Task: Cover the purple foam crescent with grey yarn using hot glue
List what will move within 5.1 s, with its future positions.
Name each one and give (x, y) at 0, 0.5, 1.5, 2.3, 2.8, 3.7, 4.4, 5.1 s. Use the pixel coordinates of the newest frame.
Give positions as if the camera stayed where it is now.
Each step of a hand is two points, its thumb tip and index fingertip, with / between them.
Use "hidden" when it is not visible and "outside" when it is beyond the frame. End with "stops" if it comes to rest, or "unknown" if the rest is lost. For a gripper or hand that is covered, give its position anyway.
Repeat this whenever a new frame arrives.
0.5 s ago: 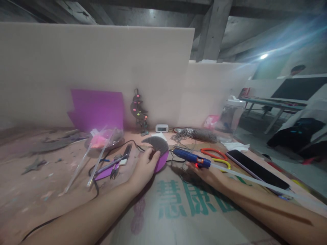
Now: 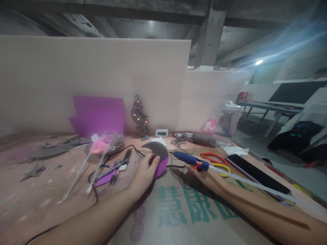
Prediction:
purple foam crescent partly wrapped in grey yarn: (162, 153) (162, 153) (164, 153) (165, 154) (166, 156) stops
blue hot glue gun: hidden (192, 154) (172, 138) stops
left hand: (159, 156)/(157, 164) (159, 156)/(157, 163) (161, 157)/(158, 164) (163, 159)/(162, 164) (163, 159)/(161, 166) (166, 162)/(164, 168) (164, 160)/(160, 167) (166, 162)/(165, 167)

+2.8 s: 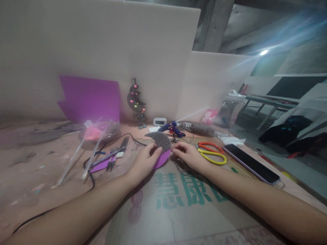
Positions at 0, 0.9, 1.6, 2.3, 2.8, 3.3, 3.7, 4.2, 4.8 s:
left hand: (162, 148)/(160, 154) (164, 150)/(162, 156) (163, 149)/(158, 155) (164, 150)/(163, 155) (165, 151)/(165, 153) (162, 147)/(157, 154) (162, 147)/(159, 152) (164, 150)/(162, 153) (167, 152)/(167, 153)
right hand: (172, 150)/(172, 152) (173, 149)/(171, 152) (174, 150)/(174, 151) (174, 150)/(176, 157) (174, 150)/(176, 157) (173, 152)/(171, 156) (176, 153)/(173, 153) (171, 158)/(169, 160) (176, 156)/(175, 158)

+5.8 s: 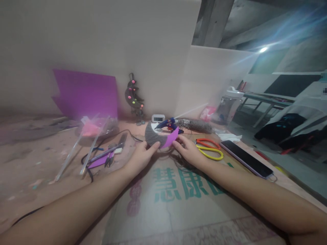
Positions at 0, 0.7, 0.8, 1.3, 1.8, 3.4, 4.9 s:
blue hot glue gun: (169, 123) (169, 123) (169, 123) (169, 123) (169, 123) (166, 124) (178, 143)
loose grey yarn strand: (177, 163) (174, 161) (174, 164) (167, 174) stops
left hand: (161, 142)/(162, 145) (160, 141)/(160, 144) (160, 141)/(160, 144) (157, 140)/(157, 146) (159, 140)/(158, 143) (160, 143)/(162, 146) (156, 139)/(154, 148)
right hand: (173, 142)/(170, 140) (169, 151)/(167, 152) (167, 159)/(166, 158) (167, 231)/(154, 220) (182, 142)/(181, 143) (168, 130)/(169, 127) (179, 149)/(180, 151)

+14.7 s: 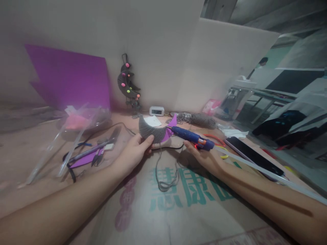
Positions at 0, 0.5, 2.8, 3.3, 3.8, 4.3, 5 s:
purple foam crescent partly wrapped in grey yarn: (158, 133) (158, 134) (155, 131) (157, 134) (163, 145) (164, 144) (160, 138)
blue hot glue gun: (192, 138) (192, 138) (187, 143) (215, 138) (206, 119) (172, 109) (163, 118)
left hand: (155, 136)/(152, 142) (156, 136)/(152, 143) (154, 133)/(150, 140) (154, 136)/(150, 142) (158, 144)/(154, 149) (157, 143)/(154, 148) (155, 139)/(153, 144)
right hand: (185, 140)/(188, 144) (185, 140)/(190, 145) (178, 147)/(180, 148) (191, 137)/(190, 140) (193, 123)/(193, 125) (173, 116)/(174, 116) unknown

